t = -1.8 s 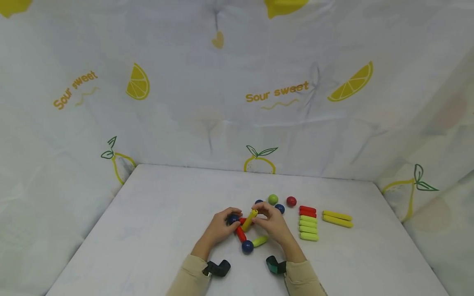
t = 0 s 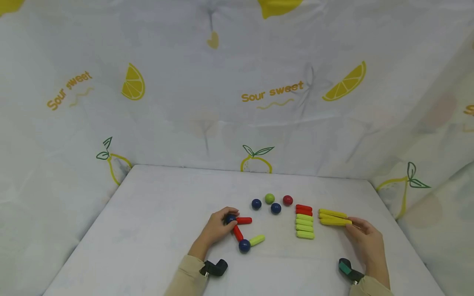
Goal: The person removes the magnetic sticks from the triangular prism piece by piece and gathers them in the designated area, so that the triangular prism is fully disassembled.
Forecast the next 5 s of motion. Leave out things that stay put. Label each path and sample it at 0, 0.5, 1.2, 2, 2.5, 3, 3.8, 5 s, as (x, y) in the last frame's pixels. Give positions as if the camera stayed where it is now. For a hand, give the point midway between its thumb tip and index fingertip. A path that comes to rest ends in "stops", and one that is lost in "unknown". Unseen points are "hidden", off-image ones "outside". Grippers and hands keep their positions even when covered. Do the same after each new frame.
right hand: (353, 222) (353, 226) (348, 220) (283, 214) (254, 218) (252, 221) (253, 221) (258, 215)

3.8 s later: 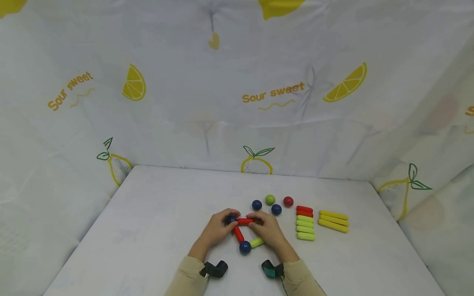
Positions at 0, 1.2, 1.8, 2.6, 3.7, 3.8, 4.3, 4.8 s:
short red magnetic stick: (245, 221) (250, 215) (277, 222) (306, 242) stops
right hand: (253, 222) (258, 216) (285, 222) (316, 243) (320, 235) (319, 234) (302, 230) (272, 233)

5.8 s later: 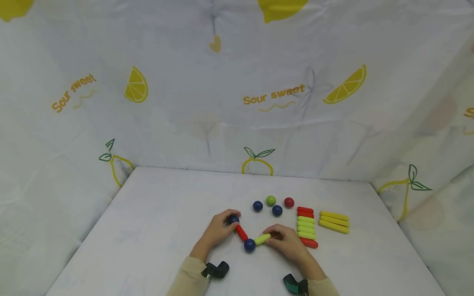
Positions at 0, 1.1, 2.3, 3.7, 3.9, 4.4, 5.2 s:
short lime green magnetic stick: (262, 238) (292, 231) (309, 248) stops
dark blue magnetic ball: (250, 245) (259, 228) (260, 226) stops
short red magnetic stick: (241, 233) (246, 224) stops
right hand: (270, 238) (301, 231) (320, 250) (275, 224) (265, 224) stops

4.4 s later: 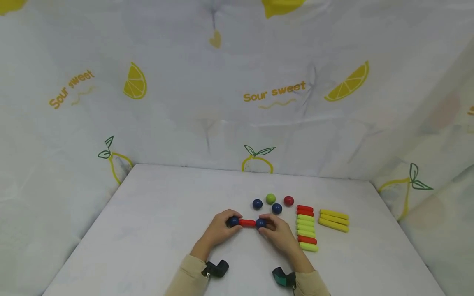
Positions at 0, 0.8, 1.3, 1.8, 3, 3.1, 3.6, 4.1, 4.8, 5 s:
dark blue magnetic ball: (261, 224) (262, 222) (266, 215) (265, 212) stops
short red magnetic stick: (247, 223) (245, 223) (244, 220) (244, 221) (245, 222) (246, 223) (248, 222) (250, 221) (254, 216) (255, 217)
right hand: (264, 224) (267, 222) (271, 215) (271, 212) (255, 222) (254, 224) (256, 223) (258, 221) (262, 218) (265, 218)

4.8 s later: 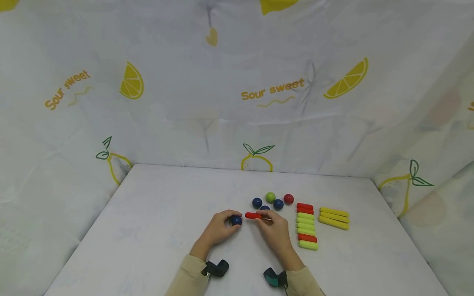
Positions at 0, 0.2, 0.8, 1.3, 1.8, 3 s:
short red magnetic stick: (253, 215) (255, 216) (296, 234) (308, 247) (307, 250) (308, 251)
dark blue magnetic ball: (236, 220) (237, 220) (236, 220) (237, 220) (236, 220) (242, 200)
left hand: (247, 222) (247, 221) (247, 221) (247, 221) (247, 221) (252, 199)
right hand: (262, 217) (264, 217) (305, 234) (318, 249) (319, 253) (316, 239)

